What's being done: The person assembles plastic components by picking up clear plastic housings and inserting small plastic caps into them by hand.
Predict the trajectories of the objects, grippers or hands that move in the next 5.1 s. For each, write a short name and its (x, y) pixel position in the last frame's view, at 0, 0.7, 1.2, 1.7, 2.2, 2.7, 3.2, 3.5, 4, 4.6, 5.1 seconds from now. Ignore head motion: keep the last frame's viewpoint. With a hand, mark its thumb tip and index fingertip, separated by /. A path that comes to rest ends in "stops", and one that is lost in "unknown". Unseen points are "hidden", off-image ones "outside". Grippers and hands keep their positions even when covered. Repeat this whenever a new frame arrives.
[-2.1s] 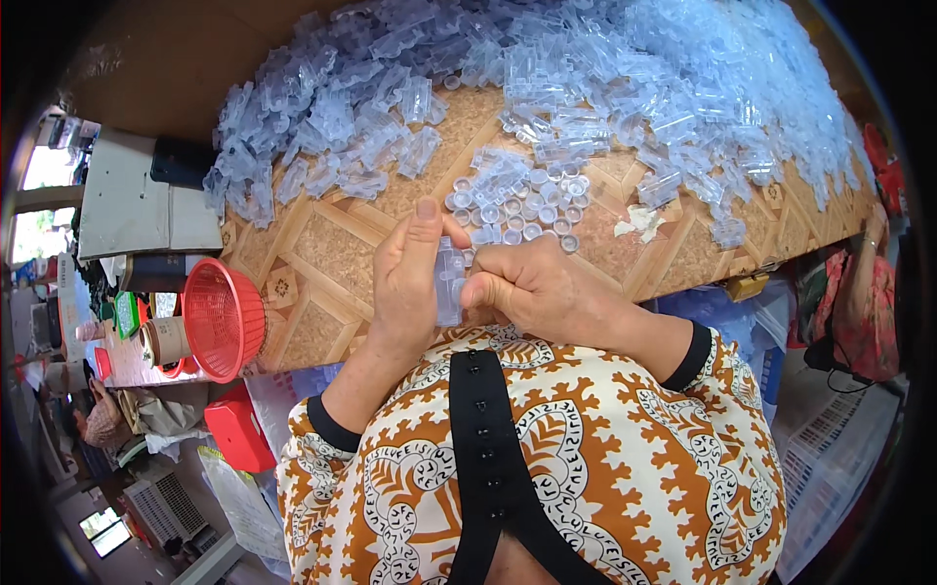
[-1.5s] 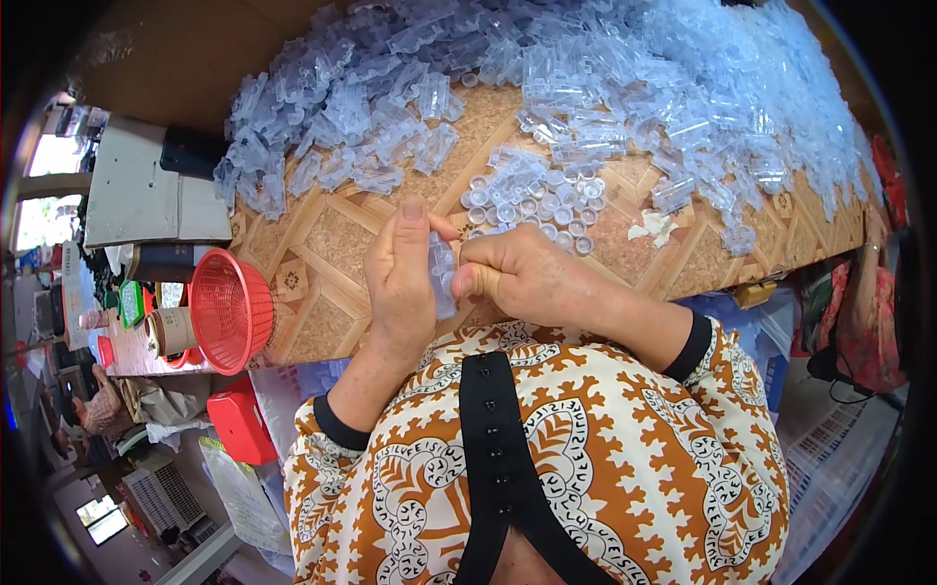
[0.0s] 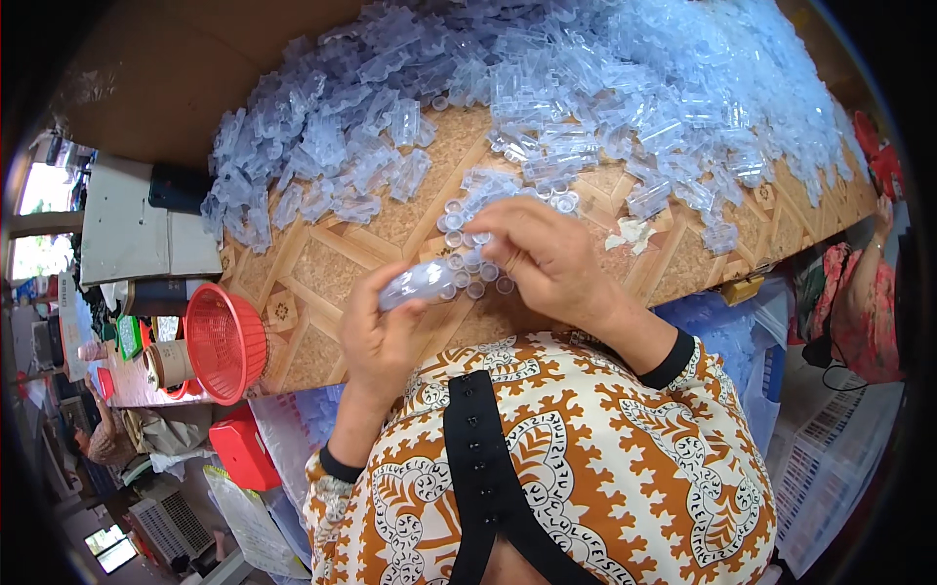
assembled clear plastic housing: (417, 284) (316, 351) (323, 335) (293, 346) stops
clear plastic housing half: (356, 208) (356, 208) (356, 208) (365, 219) (374, 228) (394, 227) (406, 235) (398, 240) (342, 287) (345, 255) (400, 221)
clear plastic housing half: (490, 187) (492, 183) (497, 170) (496, 171) (492, 166) (496, 180) (497, 193) (472, 220) (405, 250) (403, 223) (417, 221)
left hand: (409, 300)/(395, 268) (314, 374)/(300, 334) (328, 347)/(314, 319) (381, 245)/(366, 210) (368, 255)/(351, 219) (390, 251)/(385, 223) (404, 265)/(401, 209) (408, 268)/(401, 208) (369, 300)/(342, 255) (385, 280)/(339, 223) (431, 267)/(383, 190)
right hand: (494, 244)/(482, 220) (511, 187)/(502, 166) (508, 171)/(493, 147) (513, 171)/(497, 150) (510, 190)/(490, 148) (517, 156)/(507, 159) (505, 162)/(491, 162) (475, 185)/(466, 184) (418, 254)/(404, 218) (419, 257)/(386, 194) (437, 265)/(410, 177)

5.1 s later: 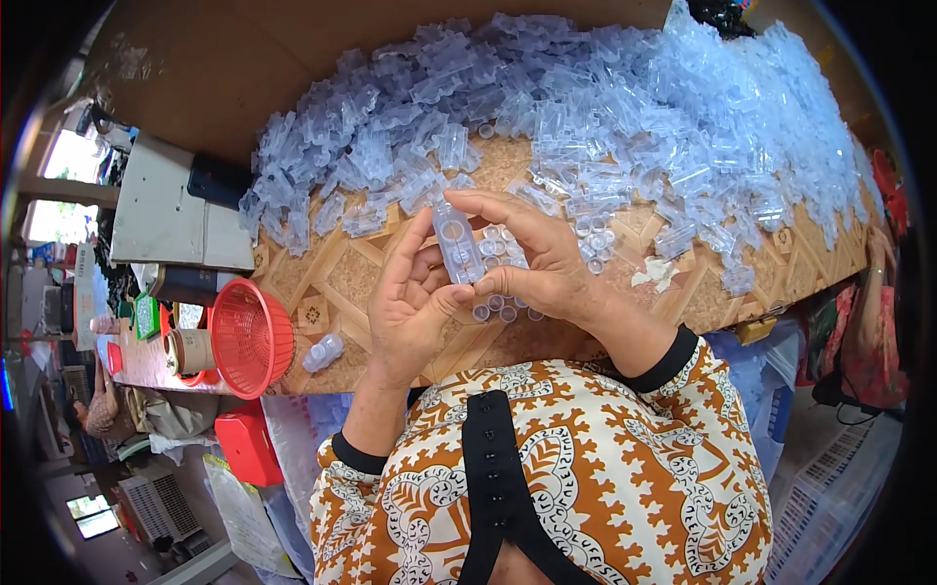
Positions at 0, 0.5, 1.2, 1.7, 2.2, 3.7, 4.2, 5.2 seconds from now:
clear plastic housing half: (454, 246) (457, 245) (464, 247) (463, 242) (467, 241) (474, 277) (471, 281) (443, 273)
clear plastic housing half: (461, 243) (463, 244) (471, 248) (471, 243) (476, 241) (480, 275) (478, 279) (447, 271)
left hand: (470, 287)/(429, 210) (470, 289)/(428, 210) (473, 284)/(440, 209) (472, 284)/(436, 208) (473, 278)/(450, 211) (477, 289)/(465, 259) (472, 292)/(454, 260) (455, 283)/(432, 253)
right hand: (477, 286)/(459, 202) (476, 295)/(463, 199) (484, 291)/(464, 205) (478, 293)/(466, 196) (479, 284)/(467, 203) (486, 236)/(475, 231) (482, 263)/(470, 255) (465, 252)/(435, 242)

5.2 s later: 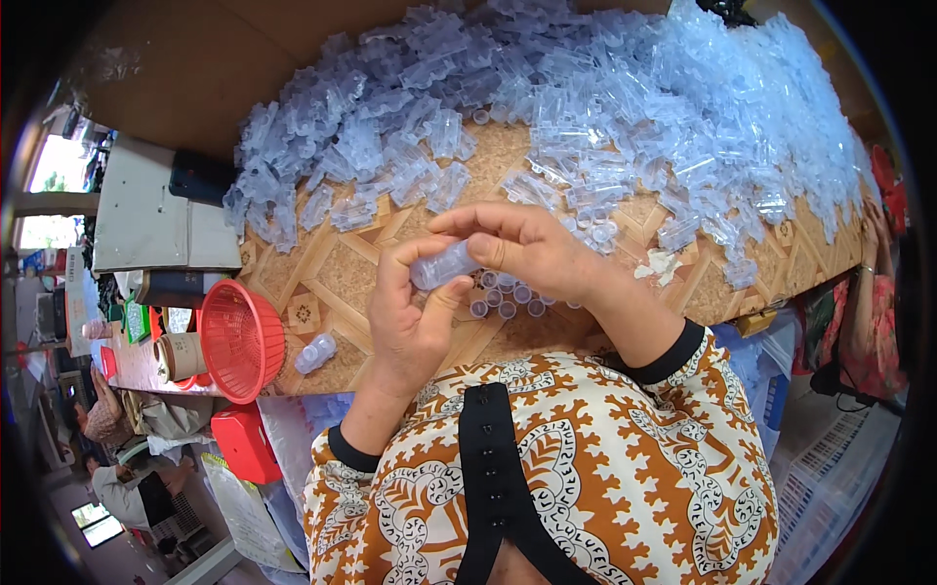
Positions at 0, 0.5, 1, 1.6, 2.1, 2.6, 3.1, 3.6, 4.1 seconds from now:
clear plastic housing half: (444, 265) (333, 322) stops
clear plastic housing half: (448, 262) (333, 322) stops
clear plastic housing half: hidden hidden hidden hidden hidden (411, 231) (422, 227) (421, 211) (479, 183)
clear plastic housing half: (447, 187) (447, 187) (447, 187) (447, 187) (445, 190) (444, 193) (453, 201) (474, 149) (499, 151)
left hand: (457, 277)/(432, 245) (374, 350)/(362, 319) outside (269, 566)/outside (310, 291)/(287, 243) (404, 255)/(394, 209) (424, 252)/(414, 186) (439, 236)/(406, 179) (490, 210)/(465, 151)
right hand: (467, 245)/(435, 233) (498, 198)/(476, 191) (488, 205)/(469, 198) (483, 187)/(468, 181) (446, 183)/(439, 160) (478, 192)/(451, 163) (470, 217)/(443, 176) (478, 172)/(475, 120) (557, 203)/(537, 179)

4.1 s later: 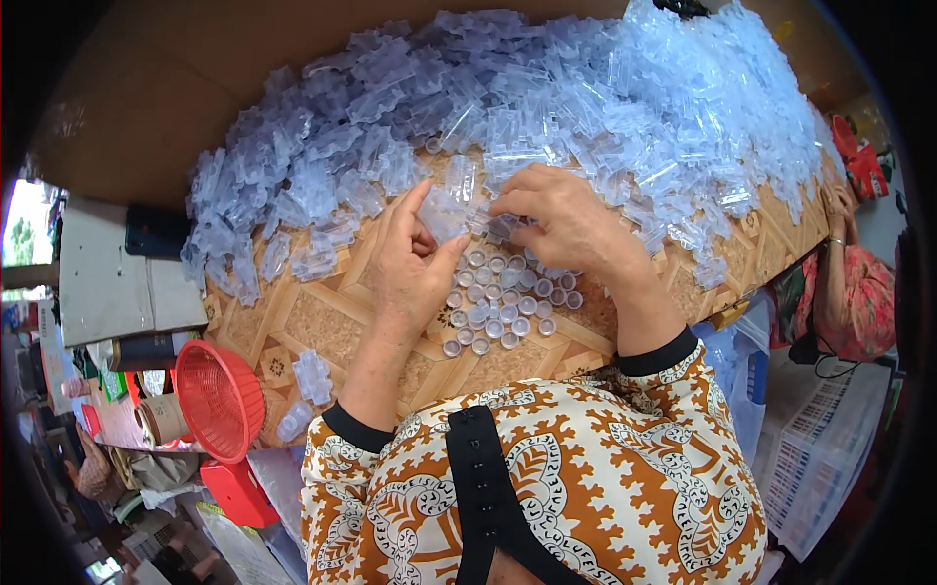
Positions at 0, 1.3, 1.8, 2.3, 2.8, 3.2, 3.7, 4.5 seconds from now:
clear plastic housing half: (442, 215) (445, 226) (440, 222) (425, 211) (419, 210) (426, 213) (425, 212) (410, 206)
left hand: (456, 242)/(425, 184) (459, 258)/(432, 198) (459, 254)/(424, 196) (448, 238)/(408, 188) (440, 233)/(399, 189) (447, 237)/(406, 192) (442, 233)/(404, 190) (430, 226)/(386, 180)
right hand: (524, 227)/(502, 205) (512, 178)/(508, 142) (450, 158)/(446, 153) (454, 143)/(455, 140) (478, 181)/(461, 175) (437, 150)/(435, 147) (444, 140)/(441, 138) (465, 153)/(464, 156)

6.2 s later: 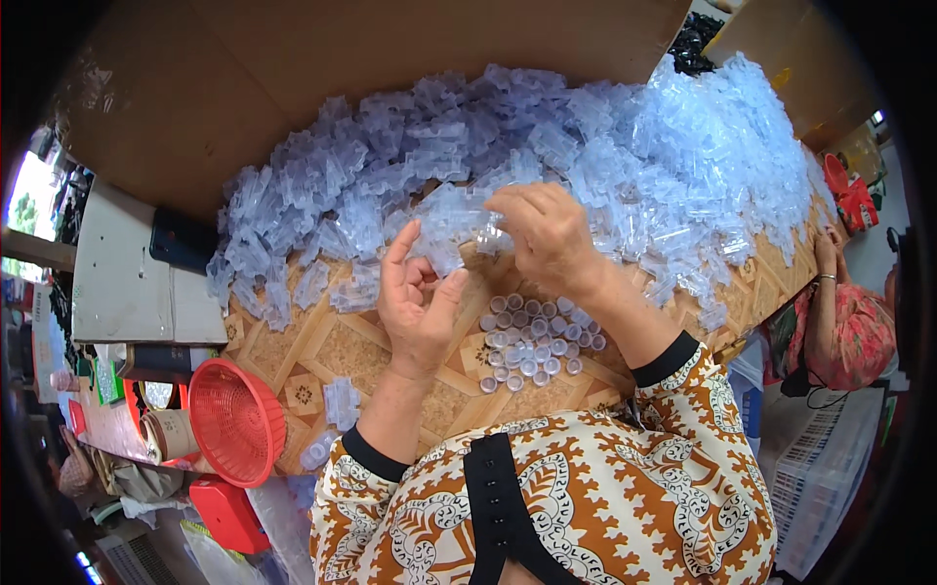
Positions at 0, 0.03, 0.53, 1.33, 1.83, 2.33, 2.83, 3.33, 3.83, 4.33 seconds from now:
clear plastic housing half: (439, 249) (439, 249) (455, 260) (468, 264) (468, 265) (468, 266) (469, 271) stops
clear plastic housing half: (480, 230) (477, 231) (465, 248) (475, 260) (475, 262) (475, 264) (476, 270) stops
left hand: (459, 275)/(414, 225) (459, 275)/(414, 225) (467, 292)/(433, 238) (480, 303)/(446, 240) (480, 306)/(444, 239) (481, 307)/(445, 240) (479, 310)/(447, 244) (479, 310)/(448, 248) (481, 311)/(459, 261) (484, 310)/(462, 264)
right hand: (516, 215)/(501, 201) (513, 223)/(497, 209) (485, 279)/(474, 227) (491, 307)/(475, 229) (491, 316)/(474, 220) (490, 313)/(472, 222) (488, 313)/(471, 240) (491, 314)/(463, 241) (496, 310)/(468, 239) (498, 309)/(473, 236)

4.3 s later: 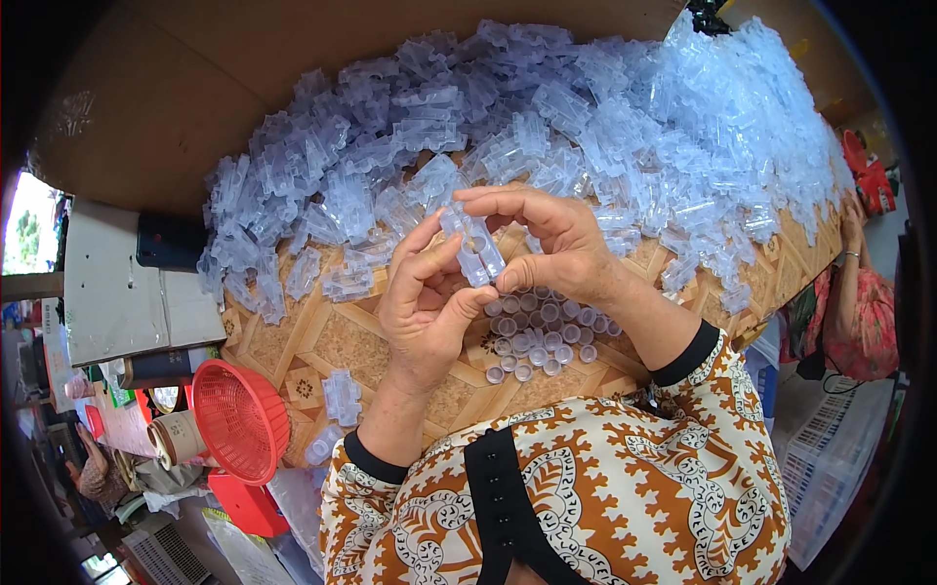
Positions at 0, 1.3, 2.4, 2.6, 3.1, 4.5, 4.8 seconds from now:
assembled clear plastic housing: (322, 445) (322, 445) (322, 445) (322, 445) (322, 445) (298, 478) hidden
clear plastic housing half: (476, 250) (471, 252) (457, 262) (484, 276) (498, 298) (325, 411) hidden
clear plastic housing half: (482, 247) (475, 251) (460, 259) (489, 274) (502, 297) (325, 411) hidden
left hand: (486, 290)/(459, 241) (485, 296)/(461, 224) (461, 269)/(441, 232) (485, 285)/(465, 241) (503, 312)/(487, 245) (344, 425)/(330, 415) (338, 479)/(328, 479)
right hand: (502, 291)/(471, 208) (483, 268)/(478, 217) (523, 248)/(512, 241) (523, 254)/(511, 245) (504, 290)/(486, 268) (501, 306)/(473, 276) (488, 322)/(460, 299)

